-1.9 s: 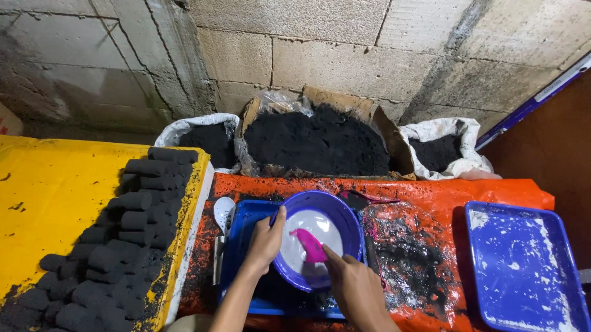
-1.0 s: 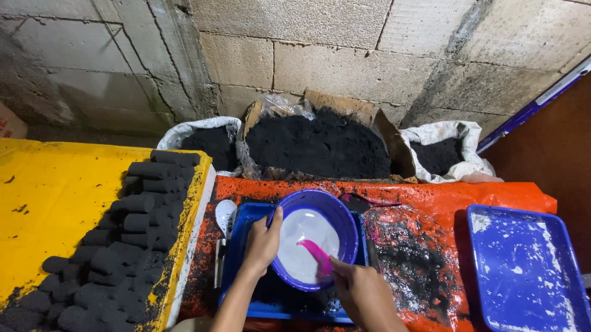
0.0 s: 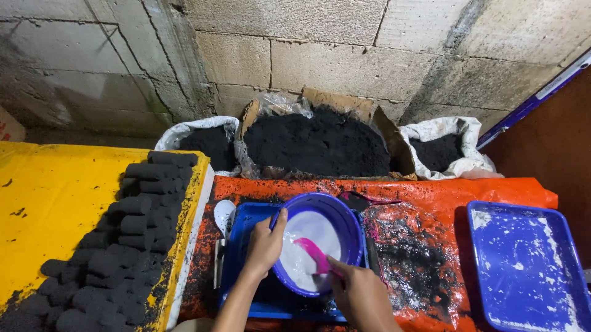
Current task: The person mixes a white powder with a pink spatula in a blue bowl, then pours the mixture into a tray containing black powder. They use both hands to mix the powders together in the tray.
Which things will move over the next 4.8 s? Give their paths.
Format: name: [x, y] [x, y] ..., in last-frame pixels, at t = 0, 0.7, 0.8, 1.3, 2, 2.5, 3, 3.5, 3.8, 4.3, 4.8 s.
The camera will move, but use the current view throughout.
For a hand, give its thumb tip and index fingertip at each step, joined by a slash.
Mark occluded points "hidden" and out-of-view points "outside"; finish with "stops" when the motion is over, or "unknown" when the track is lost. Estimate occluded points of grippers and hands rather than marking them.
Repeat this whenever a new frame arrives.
pink plastic spatula: [317, 255] [341, 249] [330, 261] [323, 235] [318, 232] [340, 225] [319, 259] [331, 224] [332, 250] [302, 256] [327, 249]
left hand: [284, 210]/[289, 237] [288, 214]/[286, 240] [288, 212]/[286, 240] [288, 213]/[284, 241] [285, 211]/[279, 239] [286, 212]/[290, 240] [279, 209]/[290, 233] [287, 213]/[291, 241] [279, 210]/[278, 238] [291, 214]/[290, 243] [275, 207]/[274, 238]
right hand: [333, 275]/[326, 257] [356, 260]/[356, 262] [351, 270]/[341, 260] [342, 263]/[333, 232] [334, 260]/[330, 233] [351, 246]/[351, 226] [339, 273]/[330, 256] [354, 251]/[342, 224] [353, 270]/[341, 243] [329, 278]/[314, 254] [341, 280]/[336, 242]

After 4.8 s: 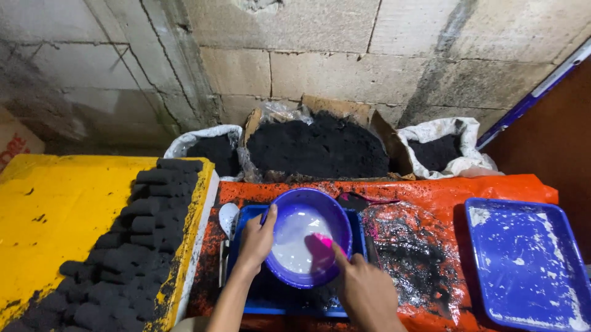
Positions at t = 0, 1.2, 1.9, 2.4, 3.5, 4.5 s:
round blue plastic bowl: [307, 238] [319, 255] [333, 267] [326, 254] [317, 245] [325, 251]
pink plastic spatula: [324, 244] [342, 254] [324, 237] [345, 265] [337, 258] [321, 248]
left hand: [274, 205]/[273, 234] [286, 214]/[296, 221] [305, 220]/[317, 237] [293, 211]/[292, 241] [286, 207]/[283, 236] [294, 210]/[287, 239]
right hand: [338, 273]/[333, 238] [378, 277]/[353, 246] [359, 264]/[337, 235] [377, 278]/[360, 268] [356, 271]/[344, 257] [342, 267]/[338, 244]

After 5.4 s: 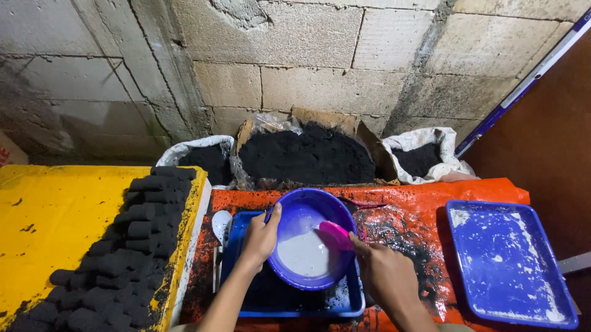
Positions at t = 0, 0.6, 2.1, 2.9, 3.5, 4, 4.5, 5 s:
round blue plastic bowl: [311, 238] [321, 250] [320, 250] [311, 240] [308, 235] [318, 249] [312, 243] [318, 242]
pink plastic spatula: [339, 237] [305, 246] [306, 241] [299, 253] [332, 237] [307, 238] [336, 239] [318, 262]
left hand: [279, 204]/[273, 232] [291, 210]/[302, 229] [292, 210]/[298, 236] [279, 204]/[287, 227] [278, 204]/[276, 231] [292, 211]/[299, 237] [283, 207]/[279, 232] [286, 211]/[291, 237]
right hand: [356, 249]/[348, 234] [328, 262]/[317, 245] [327, 261]/[317, 240] [328, 283]/[312, 250] [348, 246]/[345, 238] [325, 250]/[317, 234] [350, 243]/[360, 261] [329, 269]/[325, 262]

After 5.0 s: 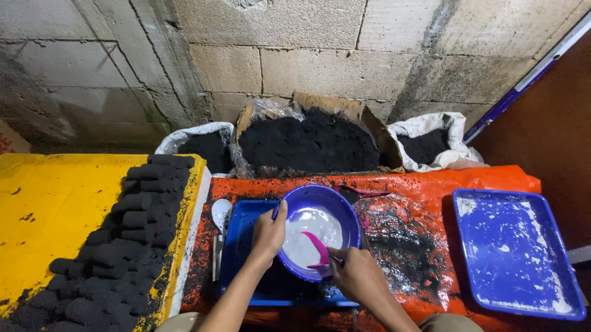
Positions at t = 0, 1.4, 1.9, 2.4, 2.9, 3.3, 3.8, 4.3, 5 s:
pink plastic spatula: [317, 253] [344, 234] [323, 252] [318, 242] [328, 227] [329, 219] [337, 210] [329, 242] [320, 228]
right hand: [328, 260]/[324, 252] [359, 231]/[371, 257] [330, 254]/[331, 250] [338, 250]/[334, 244] [347, 238]/[345, 228] [353, 233]/[349, 216] [361, 224]/[348, 209] [343, 243]/[331, 252] [338, 238]/[331, 223]

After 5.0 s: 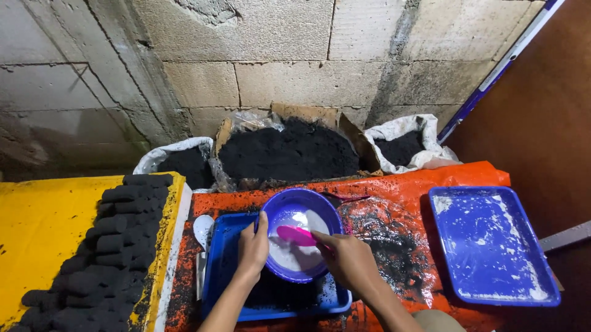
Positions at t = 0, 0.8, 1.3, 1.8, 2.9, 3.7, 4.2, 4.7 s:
round blue plastic bowl: [300, 235] [304, 240] [305, 239] [309, 246] [306, 237] stops
pink plastic spatula: [301, 237] [316, 221] [294, 245] [305, 220] [307, 253] [315, 232] [316, 224] [329, 222]
left hand: [262, 211]/[276, 235] [270, 215]/[278, 238] [268, 213]/[275, 239] [276, 217]/[279, 243] [268, 215]/[272, 242] stops
right hand: [319, 245]/[311, 231] [342, 229]/[328, 216] [314, 252]/[305, 237] [337, 229]/[318, 216] [316, 258]/[316, 252] [335, 243]/[333, 234] [339, 236]/[328, 220] [347, 224]/[340, 216]

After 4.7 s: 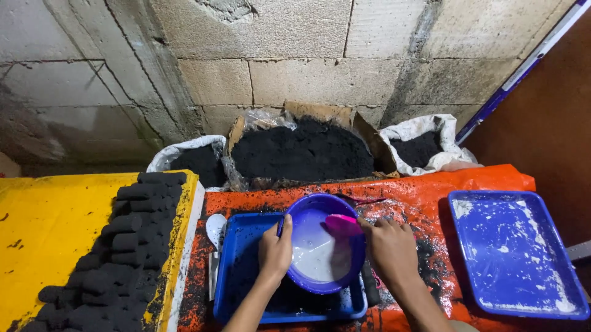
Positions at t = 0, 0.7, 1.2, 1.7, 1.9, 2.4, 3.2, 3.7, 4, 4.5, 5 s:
round blue plastic bowl: [322, 243] [328, 244] [324, 241] [321, 241] [319, 239] [313, 234] [316, 235] [316, 238] [318, 237] stops
pink plastic spatula: [345, 225] [321, 255] [319, 244] [334, 222] [338, 217] [332, 242] [320, 242] [329, 229] [339, 219] [328, 255] [315, 245]
left hand: [288, 215]/[298, 228] [289, 216]/[299, 242] [285, 215]/[300, 232] [284, 214]/[293, 240] [282, 213]/[289, 239] [275, 212]/[281, 238] [276, 212]/[292, 230] [278, 213]/[293, 239] [280, 212]/[294, 230] [280, 215]/[295, 235] [282, 214]/[299, 229]
right hand: [365, 228]/[356, 219] [338, 259]/[331, 254] [344, 252]/[336, 240] [358, 238]/[348, 219] [361, 226]/[352, 210] [353, 240]/[342, 241] [338, 246]/[336, 240] [352, 235]/[345, 223] [365, 228]/[353, 216] [334, 253]/[335, 256] [335, 251]/[332, 244]

